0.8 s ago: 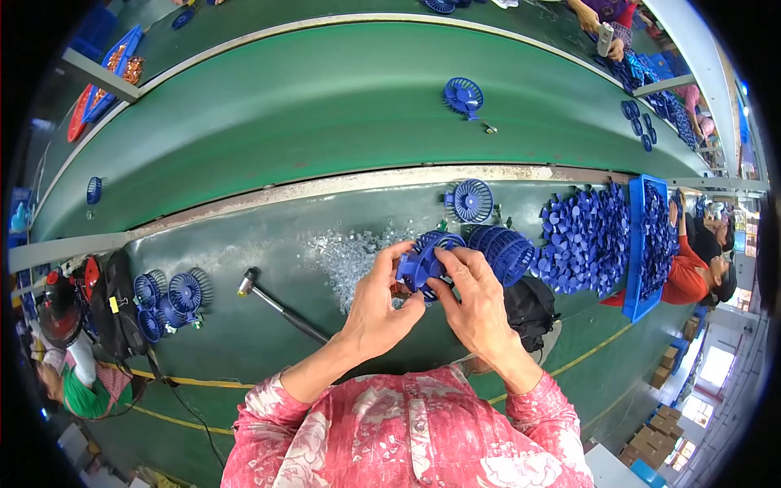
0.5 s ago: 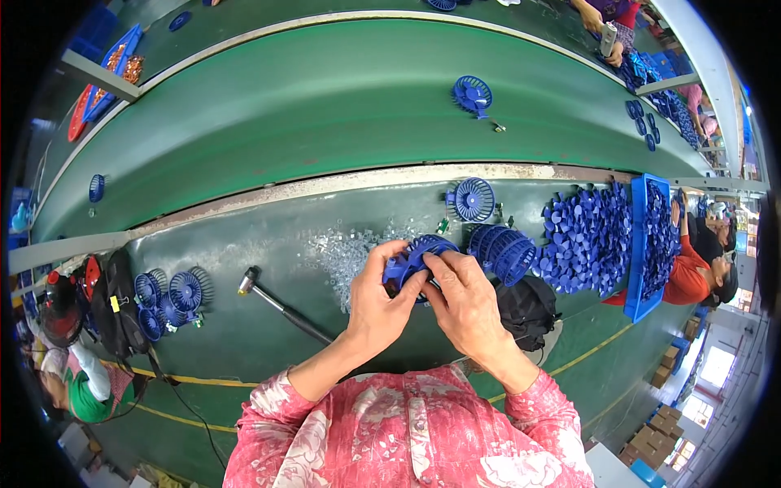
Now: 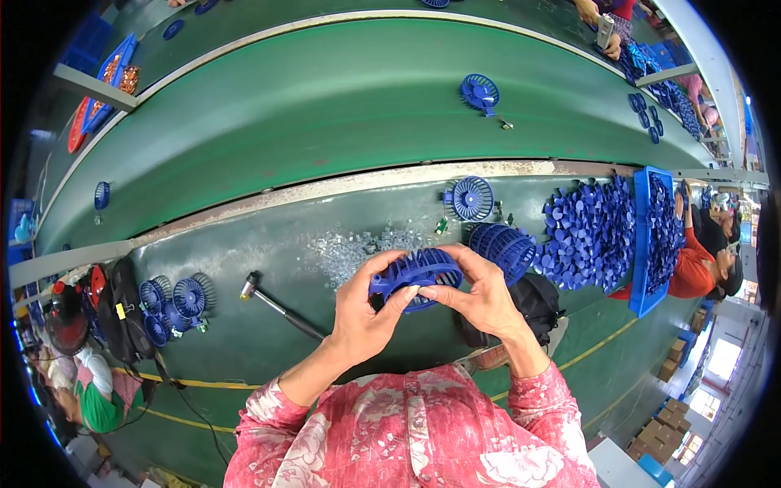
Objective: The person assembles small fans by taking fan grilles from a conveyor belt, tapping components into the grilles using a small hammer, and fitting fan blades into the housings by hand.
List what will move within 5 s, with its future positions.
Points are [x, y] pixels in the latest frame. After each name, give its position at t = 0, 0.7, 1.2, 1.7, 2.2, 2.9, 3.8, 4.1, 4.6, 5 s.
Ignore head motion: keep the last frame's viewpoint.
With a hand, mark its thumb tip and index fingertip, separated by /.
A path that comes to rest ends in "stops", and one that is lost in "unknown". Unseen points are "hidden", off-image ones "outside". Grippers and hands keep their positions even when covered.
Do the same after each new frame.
blue fan grille with blade: [419, 278] [379, 138] [483, 93] stops
round blue fan grille: [471, 198] [471, 198] [471, 198] [452, 181] [425, 226] [419, 238] [440, 231] [323, 131] [374, 102] [374, 102]
blue plastic fan blade: hidden hidden hidden [568, 198] [404, 225] [406, 231] [451, 224] [323, 130] [374, 103] [374, 103]
left hand: [412, 291]/[398, 253] [339, 147]/[326, 141] [443, 176]/[439, 152] [433, 172]/[422, 163] [421, 263]/[411, 215] [428, 256]/[409, 230] [411, 256]/[401, 229] [313, 135]/[302, 125] [402, 172]/[396, 153] [523, 271]/[508, 222]
right hand: [424, 294]/[430, 253] [539, 223]/[538, 218] [555, 222]/[563, 214] [563, 208]/[569, 200] [448, 255]/[449, 220] [438, 265]/[432, 233] [427, 262]/[435, 232] [571, 228]/[571, 227] [570, 214]/[578, 213] [590, 245]/[587, 241]

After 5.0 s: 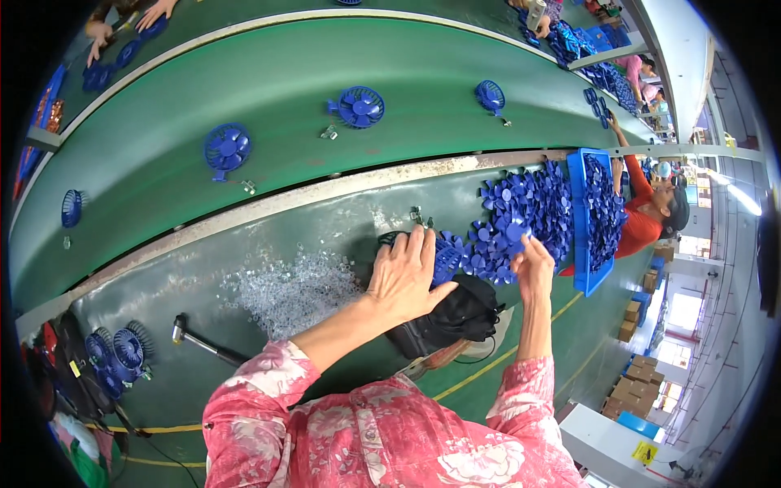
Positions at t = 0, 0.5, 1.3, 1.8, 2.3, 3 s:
round blue fan grille: [442, 260] [443, 269] [352, 274] [358, 276] [358, 276] [346, 290]
blue plastic fan blade: [515, 234] [486, 278] [365, 268] [359, 281] [357, 281] [350, 297]
left hand: [450, 280]/[429, 230] [430, 261]/[428, 241] [343, 276]/[337, 248] [348, 301]/[342, 256] [367, 289]/[344, 259] [348, 304]/[331, 270]
right hand: [525, 240]/[521, 236] [497, 271]/[490, 262] [376, 297]/[373, 258] [375, 298]/[375, 265] [374, 298]/[364, 266] [359, 305]/[360, 255]

